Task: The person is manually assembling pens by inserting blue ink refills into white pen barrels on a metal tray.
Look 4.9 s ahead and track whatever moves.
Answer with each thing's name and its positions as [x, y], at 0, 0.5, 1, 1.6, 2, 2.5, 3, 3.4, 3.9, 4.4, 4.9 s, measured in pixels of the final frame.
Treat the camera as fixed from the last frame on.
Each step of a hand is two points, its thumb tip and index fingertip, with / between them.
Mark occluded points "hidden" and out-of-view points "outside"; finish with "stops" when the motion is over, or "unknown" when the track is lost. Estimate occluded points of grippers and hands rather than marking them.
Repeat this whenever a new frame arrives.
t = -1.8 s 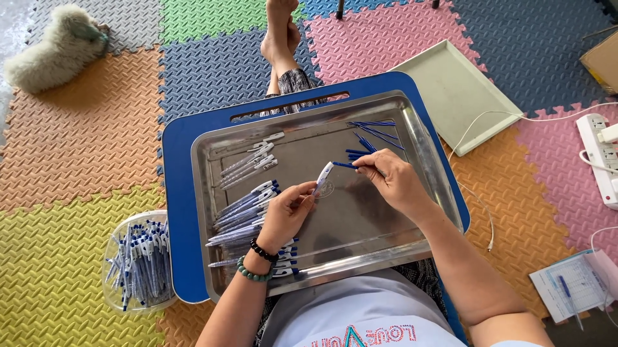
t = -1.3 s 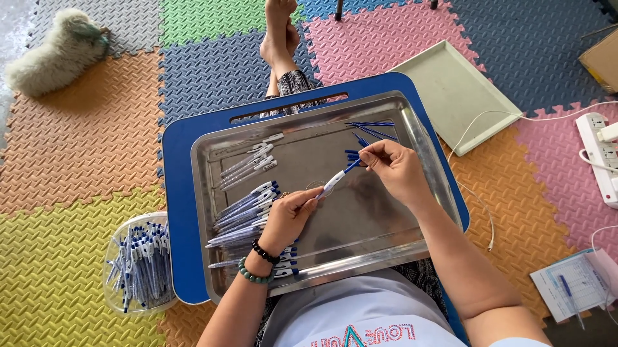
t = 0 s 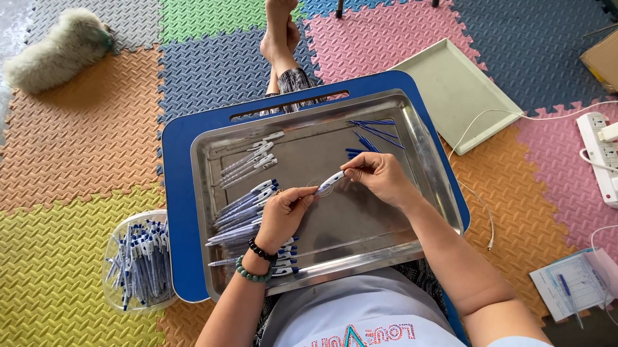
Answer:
white and clear pen barrel: [321, 189] [321, 190] [321, 191] [246, 195] [248, 194] [255, 192] hidden hidden hidden hidden hidden
blue pen plunger: [344, 173] [343, 174] [344, 175] [273, 180] [273, 179] [275, 181] hidden hidden hidden hidden hidden
white and clear pen barrel: hidden hidden hidden hidden hidden [247, 173] [305, 182] [311, 187] [316, 187] [307, 180] [312, 182]
left hand: [309, 198]/[317, 189] [309, 200]/[318, 191] [308, 199]/[320, 191] [232, 210]/[241, 205] [242, 212]/[244, 204] [249, 184]/[246, 176] [299, 189]/[301, 183] [304, 193]/[306, 187] [307, 195]/[310, 188] [310, 195]/[309, 178] [312, 194]/[312, 183]
right hand: [345, 171]/[343, 169] [344, 172]/[342, 172] [346, 174]/[342, 172] [356, 123]/[355, 120] [354, 126]/[356, 123] [341, 160]/[342, 157] [344, 163]/[342, 162] [341, 166]/[339, 166] [339, 170]/[336, 169] [386, 152]/[386, 150] [387, 156]/[387, 156]

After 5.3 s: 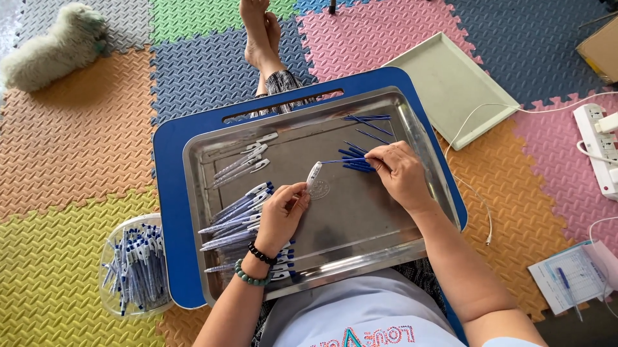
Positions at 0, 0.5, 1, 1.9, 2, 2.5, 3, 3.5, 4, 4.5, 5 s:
white and clear pen barrel: [309, 185] [315, 186] [319, 190] [315, 184] [315, 185] [319, 188] [320, 191] [322, 194] stops
blue pen plunger: hidden hidden hidden [357, 164] [357, 164] [347, 172] [347, 175] [346, 182] [347, 182] [345, 183] hidden
blue pen plunger: hidden hidden hidden hidden hidden [360, 184] [354, 252] stops
left hand: [307, 197]/[308, 185] [311, 199]/[312, 185] [315, 203]/[318, 191] [313, 198]/[313, 184] [312, 197]/[313, 185] [313, 201]/[317, 188] [313, 202]/[318, 190] [316, 203]/[320, 193] stops
right hand: [367, 157]/[366, 159] [378, 152]/[372, 153] [377, 150]/[370, 152] [361, 166]/[362, 163] [361, 165]/[360, 161] [355, 170]/[351, 167] [354, 171]/[351, 170] [346, 180]/[348, 179] [349, 179]/[349, 179] [345, 183]/[347, 186] [345, 177]/[350, 191]

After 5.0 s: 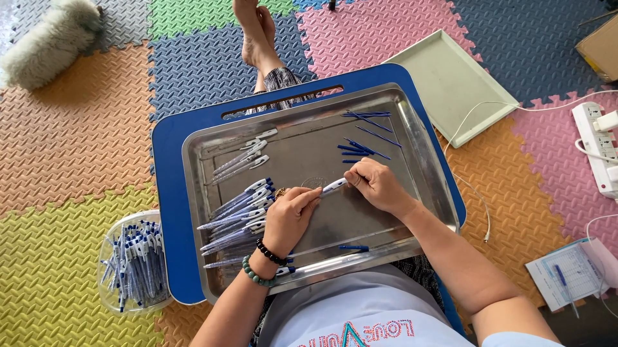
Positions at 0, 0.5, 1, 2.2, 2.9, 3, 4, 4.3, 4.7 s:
white and clear pen barrel: [324, 190] [326, 191] [326, 190] [241, 209] hidden hidden hidden hidden hidden
white and clear pen barrel: hidden hidden hidden hidden [240, 165] [242, 165] [315, 183] [311, 186] [310, 180]
left hand: [319, 199]/[323, 190] [321, 200]/[325, 191] [320, 202]/[324, 191] [230, 218]/[235, 212] [232, 168]/[236, 158] [235, 169]/[239, 163] [309, 194]/[314, 181] stops
right hand: [346, 173]/[350, 187] [348, 167]/[360, 191] [348, 166]/[356, 189] [343, 151]/[344, 147] [323, 135]/[325, 130] [326, 138]/[325, 131] [336, 164]/[331, 163] [383, 147]/[383, 143] [377, 148]/[378, 146]

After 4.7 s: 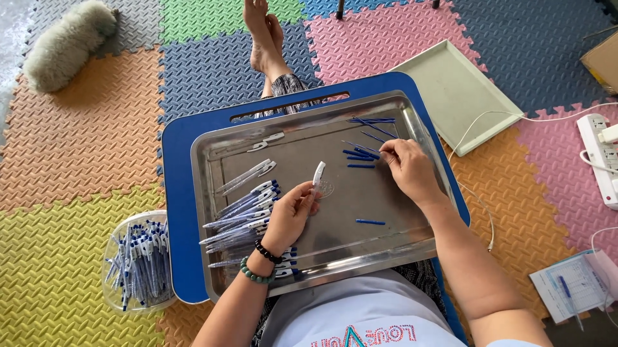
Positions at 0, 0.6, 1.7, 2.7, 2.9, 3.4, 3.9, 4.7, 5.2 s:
blue pen plunger: [370, 222] [370, 222] [370, 222] [370, 222] [370, 222] [366, 216] [359, 188] [341, 164] [345, 164]
white and clear pen barrel: [315, 184] [322, 188] [327, 190] [342, 191] [339, 194] [325, 183] [314, 183] [320, 186] [324, 192]
thin blue ink refill: [366, 149] [359, 161] hidden hidden hidden hidden hidden hidden hidden
left hand: [310, 200]/[317, 185] [313, 200]/[322, 187] [319, 202]/[328, 188] [332, 206]/[341, 192] [331, 209]/[338, 193] [320, 197]/[324, 185] [310, 193]/[314, 178] [313, 201]/[319, 187] [319, 205]/[322, 194]
right hand: [382, 154]/[382, 153] [378, 152]/[377, 149] [353, 180]/[351, 166] [264, 310]/[229, 307] [279, 270]/[259, 261] [361, 210]/[362, 202] [364, 193]/[363, 188] [348, 159]/[348, 160] [349, 155]/[349, 154]

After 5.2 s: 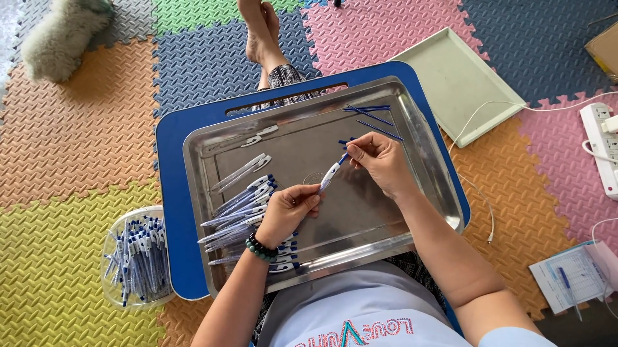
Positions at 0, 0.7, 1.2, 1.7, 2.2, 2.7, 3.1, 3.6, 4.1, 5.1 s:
blue pen plunger: [344, 157] [343, 164] [342, 168] [342, 170] [313, 158] hidden hidden hidden hidden hidden
white and clear pen barrel: [323, 185] [324, 185] [324, 188] [325, 190] [286, 173] hidden hidden hidden hidden hidden
white and clear pen barrel: [238, 146] [238, 146] [238, 146] [238, 146] [238, 146] [238, 146] [238, 146] [242, 149] [242, 150] [274, 148]
left hand: [318, 198]/[321, 187] [318, 198]/[320, 189] [319, 200]/[321, 191] [320, 202]/[323, 192] [275, 185]/[287, 174] [237, 191]/[243, 183] [224, 152]/[228, 137] [232, 156]/[232, 142] [216, 150]/[216, 147] [279, 151]/[280, 141]
right hand: [348, 148]/[348, 146] [345, 159]/[342, 161] [342, 164]/[340, 170] [344, 165]/[342, 169] [341, 159]/[338, 158] [321, 143]/[321, 142] [294, 131]/[293, 126] [286, 181]/[290, 175] [328, 161]/[324, 153] [339, 155]/[334, 150]

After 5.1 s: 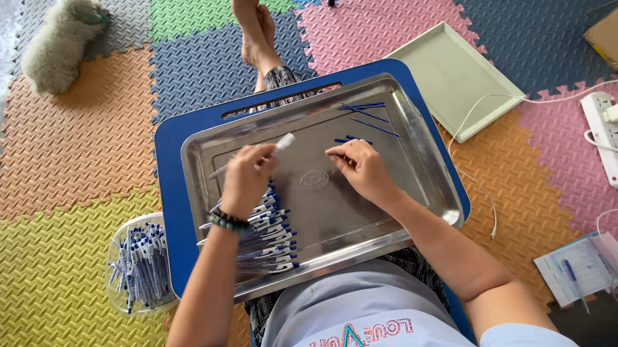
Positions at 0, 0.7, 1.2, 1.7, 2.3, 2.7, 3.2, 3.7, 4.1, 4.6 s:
white and clear pen barrel: [266, 156] [319, 179] [320, 181] [320, 186] [311, 181] [299, 177] [301, 179] [308, 181] [321, 187] [310, 185]
thin blue ink refill: [376, 127] [376, 127] [376, 127] [376, 127] [376, 127] [376, 128] [343, 140] [339, 155] [340, 163] hidden
left hand: [274, 158]/[275, 147] [310, 188]/[313, 175] [311, 190]/[314, 177] [312, 193]/[316, 181] [307, 187]/[311, 175] [298, 183]/[300, 172] [302, 185]/[303, 172] [307, 191]/[310, 178] [320, 197]/[324, 185] [311, 191]/[314, 179]
right hand: [334, 159]/[328, 155] [333, 164]/[330, 163] [333, 168]/[331, 168] [334, 172]/[333, 171] [343, 159]/[339, 150] [386, 130]/[385, 126] [360, 139]/[359, 142] [351, 148]/[350, 148] [342, 151]/[340, 149] [362, 159]/[365, 155]

